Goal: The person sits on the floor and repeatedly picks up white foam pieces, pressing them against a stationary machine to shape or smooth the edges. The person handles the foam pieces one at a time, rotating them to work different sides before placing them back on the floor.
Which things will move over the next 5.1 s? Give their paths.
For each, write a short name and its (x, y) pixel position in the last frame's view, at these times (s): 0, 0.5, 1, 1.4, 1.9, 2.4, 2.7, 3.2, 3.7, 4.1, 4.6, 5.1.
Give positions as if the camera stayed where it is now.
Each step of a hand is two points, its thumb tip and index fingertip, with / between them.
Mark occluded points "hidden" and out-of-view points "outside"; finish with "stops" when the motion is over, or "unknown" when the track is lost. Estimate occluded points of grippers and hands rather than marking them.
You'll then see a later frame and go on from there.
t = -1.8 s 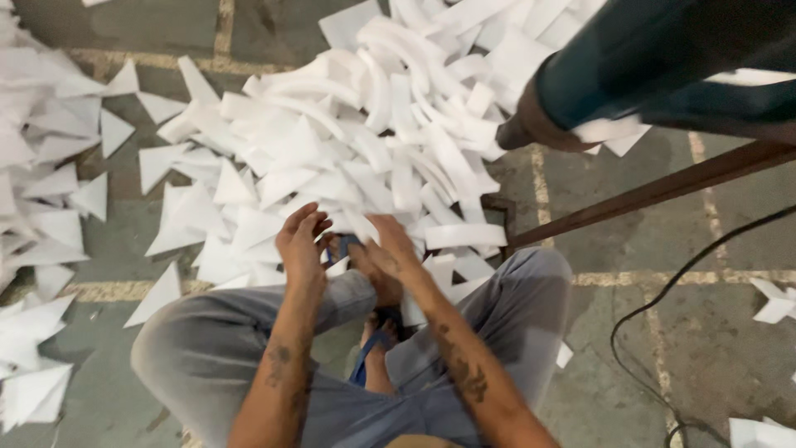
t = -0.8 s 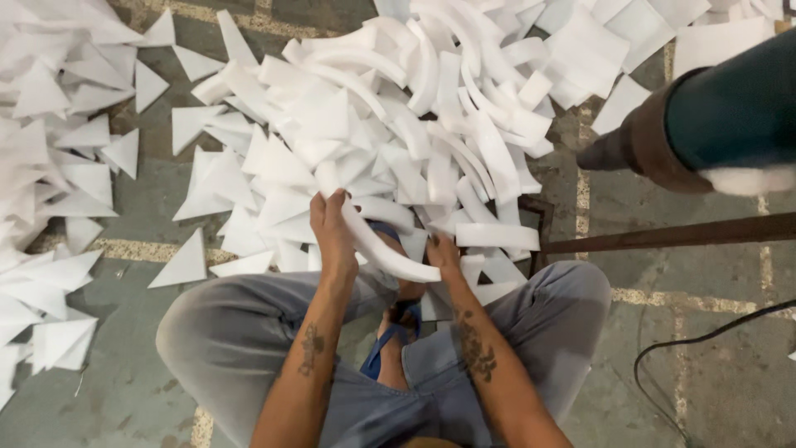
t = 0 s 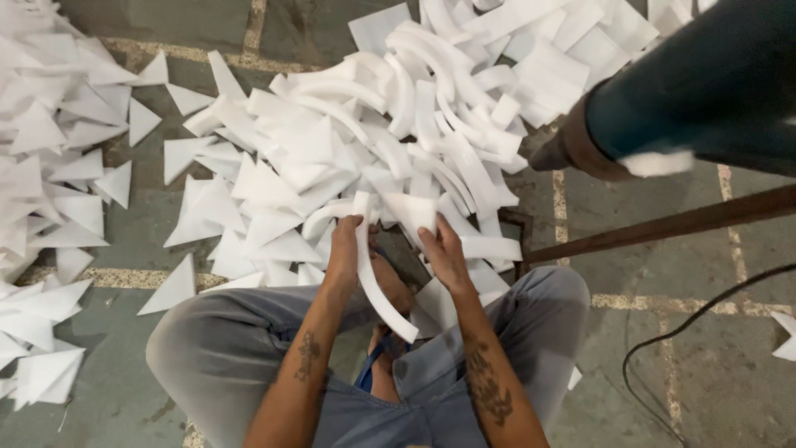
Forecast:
curved white foam strip: (371, 284) (392, 323) (390, 334) (393, 326) (395, 324) (416, 290) (439, 244) (457, 213) (416, 283) (388, 305) (327, 261) (341, 263)
white foam triangle: (413, 214) (430, 281) (431, 294) (433, 292) (435, 285) (449, 249) (473, 209) (483, 187) (455, 241) (415, 270) (366, 259) (380, 255)
left hand: (357, 215)/(369, 218) (421, 251)/(426, 244) (427, 262)/(428, 241) (412, 244)/(425, 240) (418, 242)/(433, 230) (405, 193)/(449, 198) (427, 140)/(477, 155) (448, 84)/(508, 98) (434, 209)/(448, 176) (402, 237)/(402, 224) (305, 193)/(317, 193) (319, 188)/(335, 195)
right hand: (421, 233)/(424, 215) (433, 288)/(433, 262) (431, 301)/(447, 260) (432, 301)/(445, 257) (434, 293)/(451, 249) (447, 257)/(462, 215) (470, 215)/(491, 173) (496, 179)/(503, 159) (443, 253)/(466, 210) (418, 270)/(431, 232) (401, 273)/(386, 250) (431, 230)/(437, 207)

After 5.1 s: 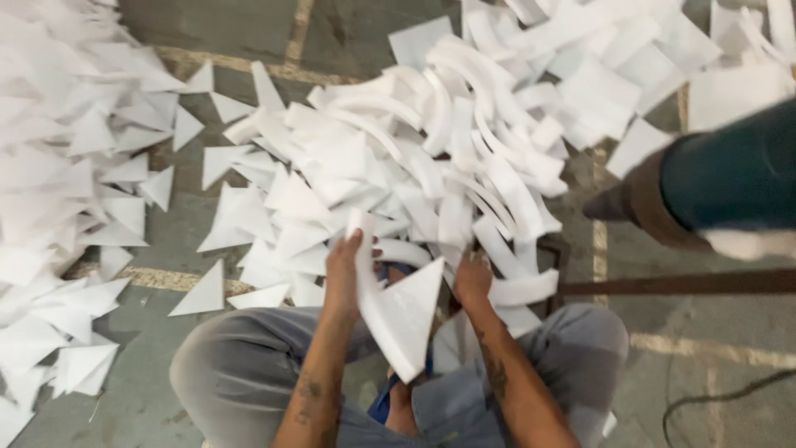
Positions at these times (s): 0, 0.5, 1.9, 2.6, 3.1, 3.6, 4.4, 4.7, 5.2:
curved white foam strip: (373, 311) (392, 311) (404, 391) (431, 346) (458, 311) (445, 355) (510, 272) (501, 258) (499, 283)
white foam triangle: (414, 305) (426, 318) (430, 415) (458, 388) (489, 342) (468, 357) (507, 306) (468, 298) (442, 319)
white foam triangle: hidden (484, 239) (452, 351) (476, 321) (494, 280) (491, 293) (474, 275) (471, 246) (469, 280)
left hand: (357, 231)/(371, 237) (390, 238)/(403, 241) (434, 307)/(444, 280) (423, 253)/(465, 243) (452, 183)/(516, 192) (463, 284)/(484, 228) (370, 278)/(378, 277) (450, 331)/(455, 322) (423, 303)/(430, 284)
right hand: (463, 267)/(472, 245) (468, 263)/(474, 250) (458, 363)/(470, 319) (481, 320)/(495, 277) (517, 264)/(526, 243) (487, 326)/(514, 279) (525, 326)/(533, 304) (470, 319)/(468, 308) (465, 352)/(523, 327)

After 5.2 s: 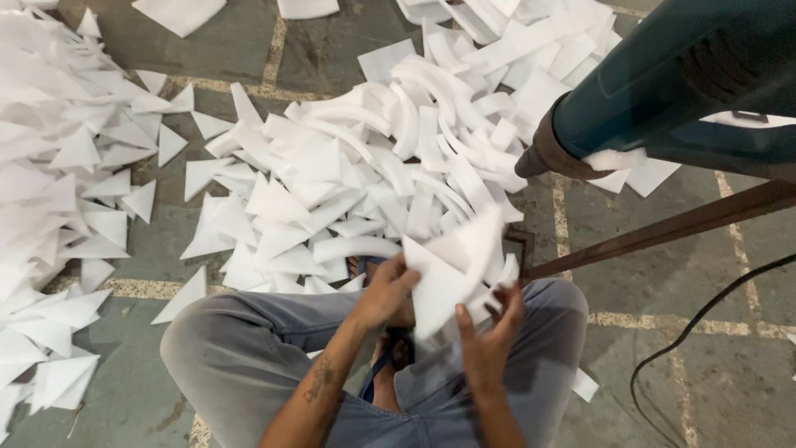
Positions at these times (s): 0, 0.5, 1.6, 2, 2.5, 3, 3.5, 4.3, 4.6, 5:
curved white foam strip: (483, 249) (511, 268) (482, 313) (480, 310) (474, 313) (480, 310) (493, 260) (480, 273) (472, 296) (461, 278)
white foam triangle: (435, 286) (446, 301) (457, 322) (459, 306) (459, 303) (459, 303) (469, 253) (467, 264) (462, 285) (444, 267)
white foam triangle: (456, 249) (480, 265) hidden hidden hidden hidden hidden hidden hidden hidden
left hand: (417, 275)/(422, 260) (441, 285)/(445, 259) (457, 298)/(466, 272) (459, 295)/(470, 262) (457, 297)/(467, 264) (460, 288)/(468, 261) (468, 234)/(476, 205) (463, 259)/(479, 228) (457, 283)/(466, 254) (437, 258)/(437, 246)
right hand: (458, 311)/(507, 286) (480, 294)/(522, 263) (503, 289)/(494, 263) (505, 277)/(495, 253) (499, 274)/(491, 250) (504, 263)/(483, 248) (518, 210)/(489, 194) (508, 238)/(497, 210) (505, 259)/(502, 230) (459, 296)/(466, 274)

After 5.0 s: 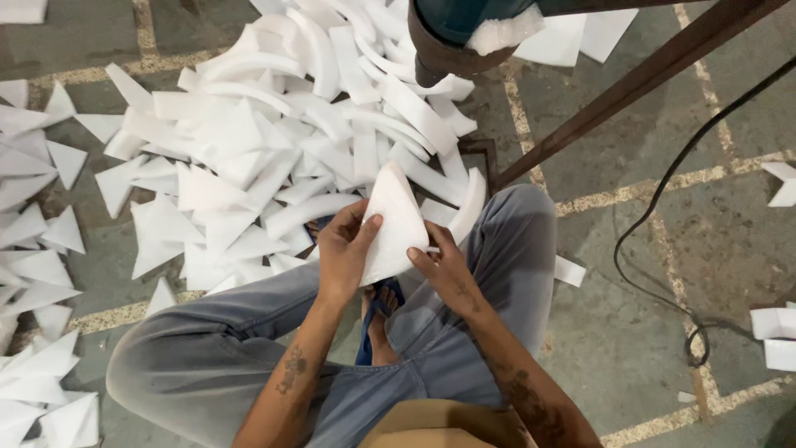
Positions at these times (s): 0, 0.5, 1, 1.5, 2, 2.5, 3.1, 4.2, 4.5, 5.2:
curved white foam strip: (410, 230) (418, 242) (457, 262) (445, 273) (436, 268) (442, 245) (415, 162) (405, 267) (442, 207) hidden
white foam triangle: hidden (382, 244) (426, 261) (425, 265) (419, 263) (414, 247) (379, 155) (400, 228) (424, 198) hidden
left hand: (376, 218)/(375, 205) (378, 228)/(388, 223) (416, 261)/(423, 221) (419, 263)/(428, 226) (415, 259)/(422, 218) (409, 231)/(415, 196) (373, 127)/(378, 91) (389, 228)/(379, 208) (346, 210)/(350, 203) (400, 268)/(390, 260)
right hand: (412, 250)/(418, 222) (433, 268)/(428, 237) (480, 235)/(463, 207) (475, 235)/(456, 206) (460, 223)/(445, 198) (459, 192)/(429, 181) (431, 86)/(401, 70) (414, 245)/(421, 211) (458, 205)/(443, 205) (316, 275)/(314, 242)

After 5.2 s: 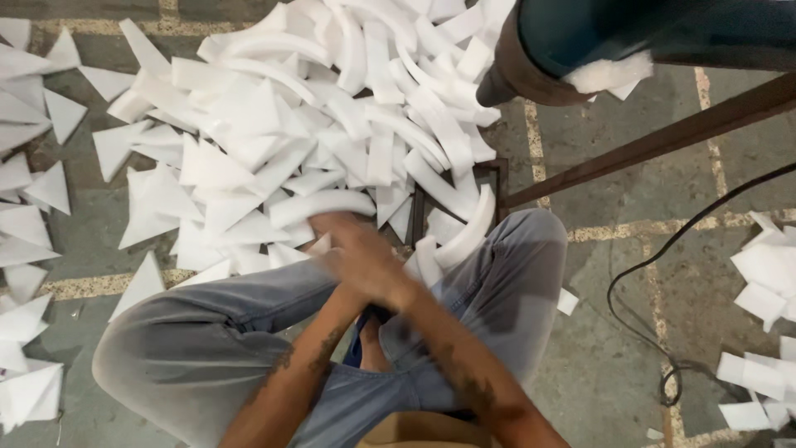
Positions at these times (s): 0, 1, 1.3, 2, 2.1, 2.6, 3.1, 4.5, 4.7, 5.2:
curved white foam strip: hidden hidden hidden (384, 243) (387, 251) (394, 268) (368, 258) (380, 291) (386, 285) (398, 237)
white foam triangle: hidden hidden hidden (380, 209) (375, 214) (426, 182) (477, 200) (418, 251) (421, 240) (438, 180)
left hand: (396, 263)/(388, 254) (386, 267)/(381, 249) (386, 276)/(383, 262) (363, 217)/(329, 217) (358, 204)/(334, 203) (398, 228)/(378, 196) (371, 223)/(394, 236) (382, 211)/(413, 210) (379, 198)/(417, 200) (375, 119)/(429, 125)
right hand: (318, 260)/(319, 225) (377, 217)/(398, 174) (383, 224)/(393, 178) (369, 221)/(354, 205) (366, 228)/(355, 207) (423, 208)/(417, 204) (480, 216)/(465, 209) (425, 256)/(434, 216) (432, 244)/(439, 205) (452, 180)/(466, 137)

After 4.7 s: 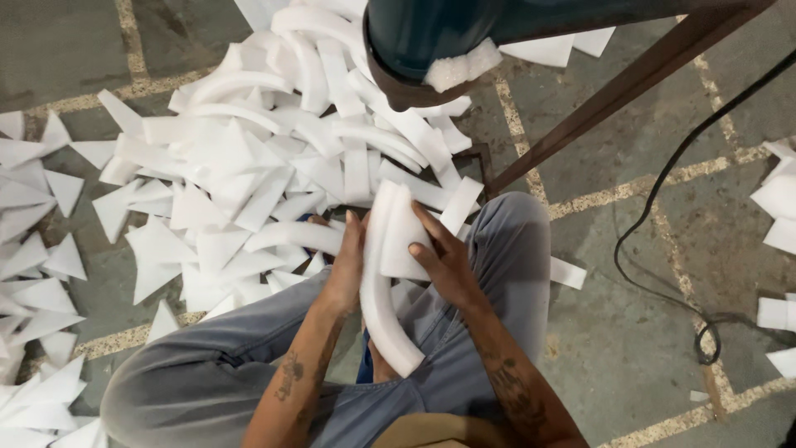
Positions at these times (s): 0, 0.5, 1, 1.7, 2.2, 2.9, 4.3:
curved white foam strip: (376, 292) (371, 245) (368, 230) (376, 289) (319, 277) (299, 286) (355, 310)
white foam triangle: (403, 243) (401, 184) (400, 182) (403, 242) (358, 260) (344, 263) (391, 324)
left hand: (351, 212)/(393, 206) (320, 142)/(383, 134) (321, 137)/(377, 118) (353, 227)/(380, 207) (280, 218)/(314, 219) (238, 208)/(288, 216) (337, 226)/(360, 218)
right hand: (412, 245)/(416, 206) (413, 181)/(420, 139) (407, 174)/(416, 131) (415, 241)/(422, 196) (392, 280)/(372, 290) (364, 191)/(360, 160) (410, 285)/(390, 231)

